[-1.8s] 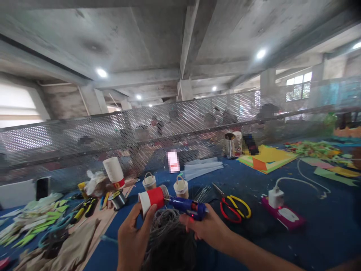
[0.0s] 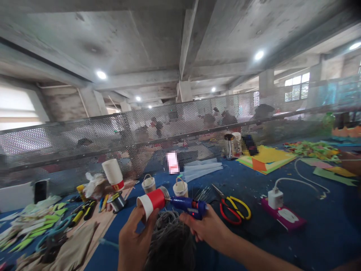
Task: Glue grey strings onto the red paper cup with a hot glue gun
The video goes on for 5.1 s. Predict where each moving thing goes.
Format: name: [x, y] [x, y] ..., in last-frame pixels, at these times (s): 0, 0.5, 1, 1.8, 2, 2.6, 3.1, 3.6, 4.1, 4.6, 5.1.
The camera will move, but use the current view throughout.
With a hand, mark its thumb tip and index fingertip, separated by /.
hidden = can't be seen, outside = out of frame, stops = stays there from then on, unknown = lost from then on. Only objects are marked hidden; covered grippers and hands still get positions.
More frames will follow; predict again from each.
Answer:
red and white paper cup: [153, 201] [154, 202] [154, 202] [155, 202] [155, 202] [156, 201] [158, 202] [155, 201] [152, 200] [157, 202] [170, 215]
blue hot glue gun: [188, 206] [189, 205] [189, 205] [190, 204] [190, 204] [191, 201] [192, 199] [190, 202] [188, 206] [195, 196] [203, 189]
bundle of grey string: [170, 237] [170, 237] [170, 237] [170, 237] [170, 237] [170, 237] [170, 237] [170, 237] [170, 237] [170, 237] [174, 247]
left hand: [156, 212]/[154, 206] [157, 213]/[156, 207] [157, 213]/[157, 214] [158, 214]/[158, 215] [158, 214]/[158, 215] [159, 215]/[161, 221] [160, 216]/[164, 222] [158, 215]/[158, 218] [155, 211]/[153, 214] [157, 210]/[155, 206] [169, 215]/[169, 217]
right hand: [180, 214]/[185, 223] [181, 213]/[185, 222] [181, 213]/[186, 223] [182, 212]/[187, 222] [181, 212]/[187, 223] [183, 209]/[186, 219] [184, 207]/[189, 218] [182, 210]/[187, 219] [181, 214]/[185, 223] [182, 211]/[186, 209] [190, 196]/[194, 197]

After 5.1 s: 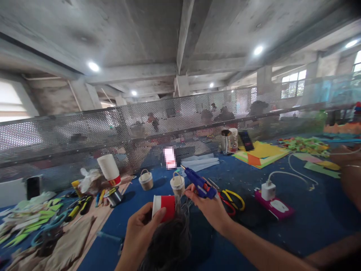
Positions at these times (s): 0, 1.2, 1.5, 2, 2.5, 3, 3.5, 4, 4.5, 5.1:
red and white paper cup: [166, 208] [172, 219] [172, 220] [170, 218] [169, 215] [167, 210] [167, 201] [169, 203] [167, 204] [168, 214]
blue hot glue gun: [200, 183] [201, 181] [200, 182] [196, 185] [195, 187] [194, 187] [199, 182] [198, 184] [193, 190] [194, 187]
bundle of grey string: [170, 237] [171, 247] [171, 247] [169, 247] [169, 244] [169, 240] [170, 236] [172, 236] [170, 238] [169, 243]
left hand: [166, 208]/[166, 210] [169, 218]/[171, 218] [168, 220]/[168, 223] [165, 221]/[167, 221] [164, 219]/[166, 218] [162, 213]/[164, 211] [167, 212]/[166, 202] [168, 212]/[169, 200] [163, 206]/[168, 197] [161, 209]/[167, 202]
right hand: [187, 189]/[191, 191] [187, 190]/[192, 191] [186, 192]/[191, 193] [184, 196]/[189, 197] [183, 199]/[188, 198] [181, 202]/[188, 202] [186, 190]/[191, 191] [185, 196]/[189, 196] [182, 202]/[185, 199] [184, 198]/[185, 197]

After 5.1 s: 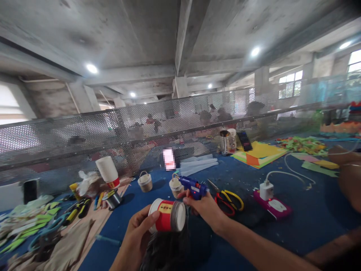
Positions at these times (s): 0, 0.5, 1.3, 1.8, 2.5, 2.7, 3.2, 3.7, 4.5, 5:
red and white paper cup: [167, 215] [164, 218] [156, 211] [155, 205] [149, 198] stops
blue hot glue gun: [193, 188] [189, 192] [194, 185] [194, 187] [188, 193] [189, 194] [182, 205] [180, 207] [182, 206] [182, 204]
bundle of grey string: [168, 245] [166, 248] [164, 241] [165, 238] [167, 234] stops
left hand: [160, 211]/[166, 203] [158, 214]/[162, 207] [151, 210]/[154, 203] [154, 209]/[154, 204] [150, 207]/[148, 197] [147, 207]/[145, 197] [148, 205]/[147, 196] [147, 203]/[147, 203] [149, 203]/[148, 203] [150, 205]/[148, 199]
right hand: [183, 199]/[184, 198] [182, 210]/[182, 205] [182, 197]/[186, 196] [181, 199]/[186, 198] [178, 209]/[182, 209] [179, 204]/[182, 197] [174, 221]/[178, 217] [175, 220]/[180, 223] [175, 216]/[179, 219] [175, 214]/[180, 216]

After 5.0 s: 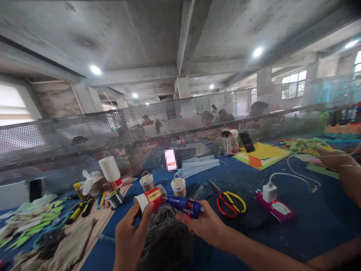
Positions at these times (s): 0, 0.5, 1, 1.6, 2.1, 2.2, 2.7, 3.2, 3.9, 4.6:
red and white paper cup: [151, 199] [152, 198] [154, 197] [156, 197] [154, 196] [154, 196] [154, 196] [155, 198] [156, 198] [159, 200]
blue hot glue gun: [184, 205] [185, 204] [187, 202] [188, 199] [189, 197] [189, 197] [189, 196] [190, 195] [197, 187] [192, 193]
left hand: [152, 205]/[150, 200] [153, 205]/[151, 196] [156, 207]/[154, 197] [157, 211]/[158, 203] [156, 210]/[157, 205] [156, 210]/[157, 205] [157, 211]/[158, 212] [158, 212]/[160, 217] [156, 207]/[154, 198] [157, 205]/[157, 198]
right hand: [177, 215]/[182, 217] [178, 212]/[185, 218] [179, 210]/[187, 221] [180, 206]/[189, 221] [180, 206]/[187, 219] [180, 206]/[188, 219] [180, 205]/[189, 220] [181, 203]/[187, 216] [182, 198]/[186, 199] [178, 209]/[186, 205]

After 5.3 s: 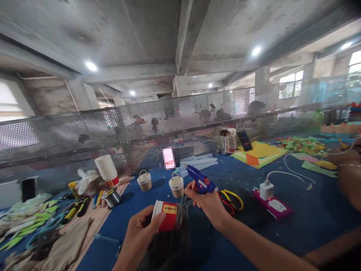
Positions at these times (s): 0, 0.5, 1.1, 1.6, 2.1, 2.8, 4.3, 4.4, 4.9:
red and white paper cup: [168, 216] [169, 225] [166, 222] [164, 222] [167, 225] [163, 219] [168, 201] [168, 201] [167, 210]
blue hot glue gun: [200, 180] [199, 181] [197, 183] [195, 185] [195, 185] [193, 187] [196, 184] stops
bundle of grey string: [168, 243] [167, 251] [166, 249] [166, 250] [167, 252] [166, 246] [170, 236] [170, 236] [167, 242]
left hand: [167, 212]/[169, 213] [168, 217]/[173, 215] [161, 218]/[167, 213] [157, 223]/[163, 214] [161, 226]/[167, 219] [156, 222]/[160, 212] [167, 218]/[166, 204] [166, 216]/[166, 203] [156, 207]/[158, 208]
right hand: [186, 189]/[191, 191] [186, 189]/[190, 192] [184, 194]/[189, 196] [182, 199]/[188, 200] [182, 198]/[189, 200] [180, 203]/[186, 200] [182, 197]/[189, 198] [183, 197]/[189, 197] [184, 193]/[188, 196]

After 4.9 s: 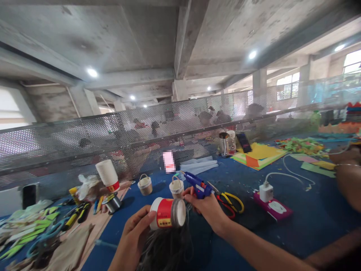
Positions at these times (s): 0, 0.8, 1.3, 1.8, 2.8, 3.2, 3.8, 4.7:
red and white paper cup: [168, 213] [166, 215] [166, 217] [165, 215] [160, 207] [160, 206] [161, 202] [164, 196]
blue hot glue gun: [198, 185] [188, 195] [191, 191] [190, 192] [199, 194] [198, 196] [201, 198] [208, 202]
bundle of grey string: [168, 245] [167, 249] [166, 249] [167, 248] [157, 252] [157, 252] [160, 246] [159, 245]
left hand: [156, 211]/[159, 212] [153, 209]/[160, 208] [152, 214]/[153, 218] [153, 211]/[154, 216] [149, 208]/[153, 204] [150, 209]/[155, 206] [149, 208]/[151, 204] [154, 213]/[157, 201]
right hand: [184, 196]/[188, 199] [175, 217]/[184, 211] [180, 206]/[186, 206] [179, 208]/[186, 208] [209, 203]/[206, 196] [206, 205]/[205, 198] [192, 202]/[188, 202] [180, 223]/[177, 217]

